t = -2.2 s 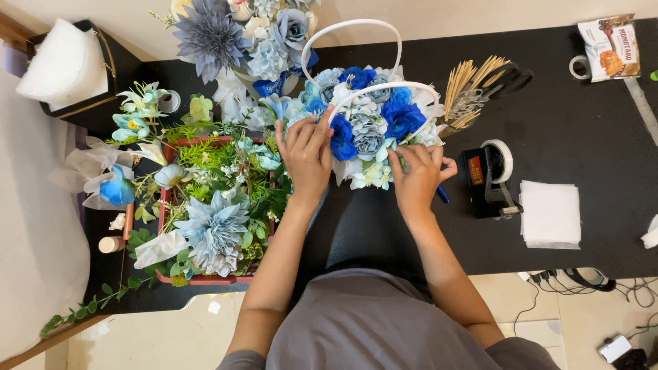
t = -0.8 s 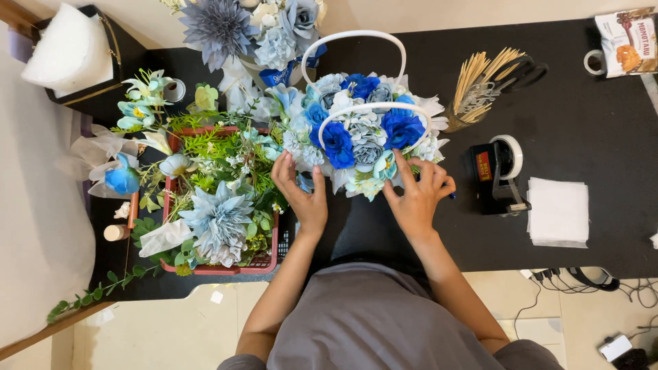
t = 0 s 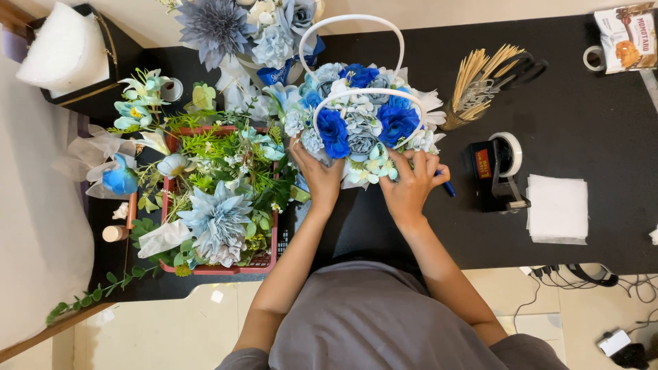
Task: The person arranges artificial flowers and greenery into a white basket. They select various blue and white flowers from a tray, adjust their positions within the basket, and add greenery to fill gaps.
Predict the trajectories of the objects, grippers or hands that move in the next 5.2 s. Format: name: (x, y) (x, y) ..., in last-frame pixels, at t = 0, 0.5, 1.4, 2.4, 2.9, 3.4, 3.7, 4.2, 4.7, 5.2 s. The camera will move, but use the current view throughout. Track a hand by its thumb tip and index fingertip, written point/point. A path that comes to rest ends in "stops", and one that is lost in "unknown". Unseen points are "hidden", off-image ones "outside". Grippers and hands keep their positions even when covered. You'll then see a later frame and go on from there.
left hand: (341, 150)/(303, 136) (340, 153)/(305, 136) (338, 151)/(304, 133) (367, 172)/(369, 157) (361, 164)/(366, 150) (365, 166)/(372, 151) (320, 167)/(341, 158) (340, 180)/(352, 163) (340, 173)/(355, 168) (296, 182)/(317, 180)
right hand: (387, 165)/(389, 156) (379, 159)/(387, 150) (380, 161)/(387, 144) (392, 166)/(376, 154) (389, 178)/(375, 162) (390, 180)/(373, 159) (390, 179)/(374, 162) (386, 164)/(380, 154) (357, 188)/(352, 184) (392, 178)/(382, 176)

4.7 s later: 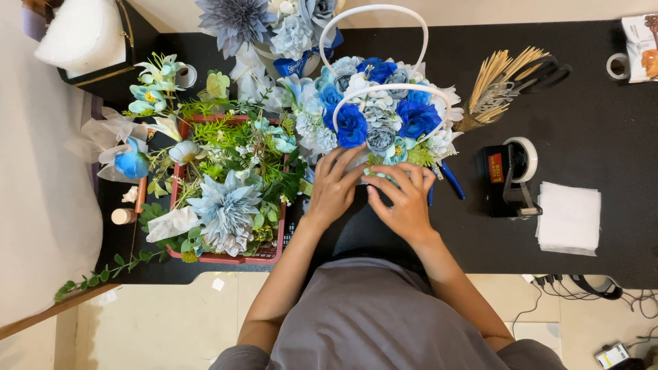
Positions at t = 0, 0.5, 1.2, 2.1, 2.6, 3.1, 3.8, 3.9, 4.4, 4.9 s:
large light blue dahlia: (226, 203) (226, 203) (226, 203) (190, 219) (204, 235) (201, 234) (188, 226) (199, 217) (217, 174) (211, 166)
pale grey-pink flower: (232, 242) (232, 242) (232, 242) (232, 242) (232, 242) (232, 242) (232, 242) (232, 242) (232, 242) (217, 243)
small white-blue lily: hidden hidden hidden (218, 194) (229, 190) (227, 171) (204, 173) stops
left hand: (353, 169)/(369, 166) (310, 176)/(331, 175) (169, 219)/(157, 201) (173, 244)/(168, 230) (182, 252)/(181, 241) (179, 247)/(178, 237) (112, 263)/(123, 235) (105, 269)/(109, 245) (116, 264)/(116, 248) (121, 264)/(123, 248)
right hand: (370, 185)/(365, 181) (407, 177)/(397, 175) (302, 190)/(287, 189) (260, 190)/(243, 188) (242, 174)/(232, 178) (253, 153)/(242, 156) (217, 236)/(196, 232) (221, 219)/(209, 220) (239, 169)/(232, 167) (229, 253)/(210, 251)

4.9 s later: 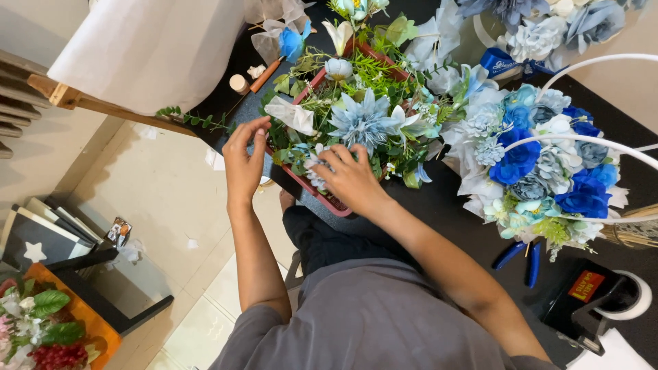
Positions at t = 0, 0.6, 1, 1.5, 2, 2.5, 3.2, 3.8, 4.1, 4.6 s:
pale grey-pink flower: (320, 168) (355, 128) (344, 152) (332, 154) stops
teal flower sprig with green leaves: (296, 156) (298, 150) (302, 144) (336, 137) (372, 90) (397, 113) (441, 109) (431, 97) (428, 110) (430, 141)
left hand: (259, 130)/(270, 118) (294, 169)/(291, 144) (287, 146)/(292, 139) (316, 139)/(318, 131) (344, 149)/(332, 107) (385, 131)/(386, 119) (404, 121)/(401, 117) (396, 117)/(394, 111) (401, 127)/(392, 111) (413, 138)/(406, 125)
right hand: (328, 184)/(318, 171) (366, 133)/(369, 129) (353, 157)/(357, 155) (332, 138)/(325, 119) (371, 112)/(368, 109) (408, 128)/(406, 115) (447, 127)/(440, 125) (431, 139)/(432, 128) (427, 142)/(434, 130) (421, 154)/(434, 126)

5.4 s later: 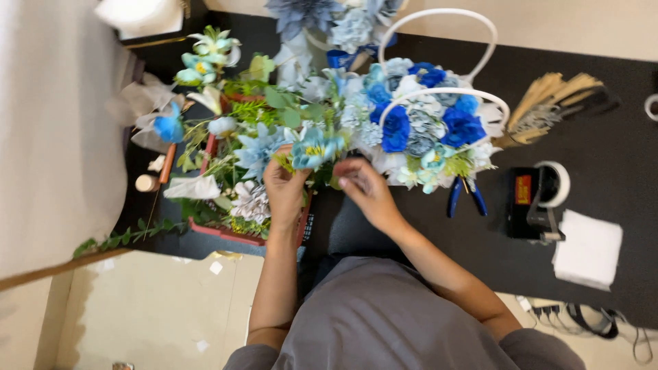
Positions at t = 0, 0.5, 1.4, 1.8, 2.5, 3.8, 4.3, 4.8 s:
teal flower sprig with green leaves: (316, 150) (334, 112) (320, 129) (305, 139) (302, 140) (283, 141) (308, 132) (322, 141)
blue-handled cutting pliers: (465, 192) (467, 189) (427, 209) (365, 179) (350, 182) (376, 217) (434, 197) (434, 200)
left hand: (312, 159)/(303, 158) (337, 150)/(333, 140) (344, 175)/(332, 143) (336, 191)/(323, 153) (331, 190)/(321, 153) (312, 185)/(290, 145) (317, 179)/(303, 148) (328, 182)/(318, 151)
right hand: (338, 182)/(336, 168) (452, 200)/(485, 185) (414, 225)/(412, 196) (359, 195)/(359, 165) (345, 190)/(353, 170) (369, 237)/(376, 210) (421, 200)/(437, 191) (377, 208)/(365, 193)

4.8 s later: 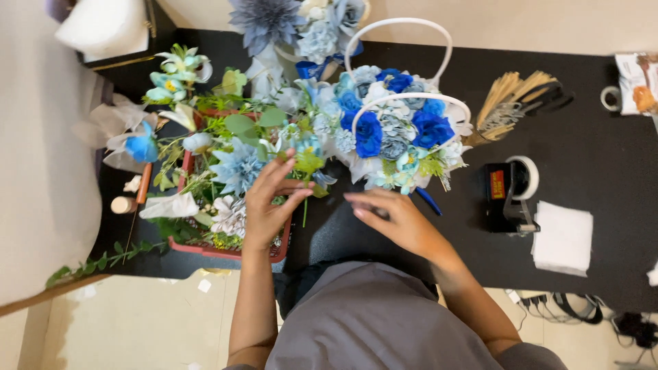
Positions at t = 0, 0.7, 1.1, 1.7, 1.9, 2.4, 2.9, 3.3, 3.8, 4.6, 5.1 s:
teal flower sprig with green leaves: (297, 150) (314, 167) (311, 176) (307, 188) (302, 187) (308, 181) (306, 181) (313, 171) (330, 155) (361, 179) (386, 239)
left hand: (307, 190)/(294, 160) (193, 198)/(190, 187) (195, 212)/(198, 205) (323, 197)/(293, 158) (320, 187)/(300, 162) (324, 196)/(290, 154) (328, 190)/(292, 152) (314, 174)/(308, 162) (343, 182)/(292, 123) (343, 175)/(341, 163) (352, 174)/(363, 165)
right hand: (356, 212)/(344, 198) (291, 183)/(297, 176) (301, 177)/(305, 170) (300, 182)/(307, 184) (299, 181)/(306, 183) (306, 179)/(311, 176) (309, 181)/(312, 173) (312, 177)/(316, 170) (323, 168)/(335, 160) (332, 183)/(349, 172) (366, 220)/(370, 205)

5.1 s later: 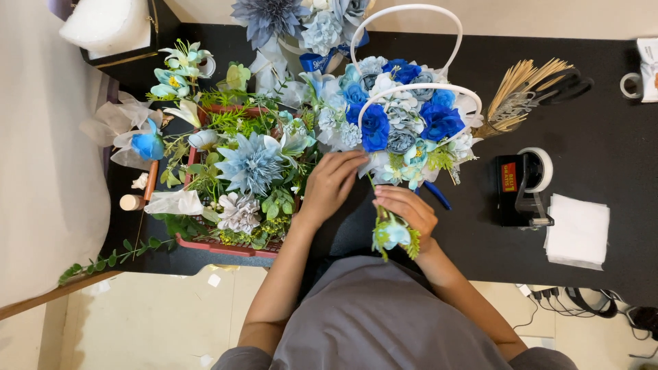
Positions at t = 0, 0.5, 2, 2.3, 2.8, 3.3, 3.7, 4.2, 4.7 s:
teal flower sprig with green leaves: (392, 234) (406, 219) (396, 187) (392, 194) (413, 198) (389, 192) (372, 177) (378, 209) (384, 199)
left hand: (356, 168)/(368, 159) (369, 171)/(378, 145) (381, 165)/(380, 147) (383, 165)/(381, 162) (383, 164)/(387, 148) (373, 166)/(378, 150) (370, 172)/(374, 144) stops
right hand: (370, 215)/(375, 200) (385, 184)/(390, 183) (386, 163)/(389, 160) (386, 168)/(386, 163) (403, 168)/(406, 168) (383, 168)/(385, 165) (383, 167)/(376, 158) (379, 180)/(376, 181) (389, 169)/(384, 168)

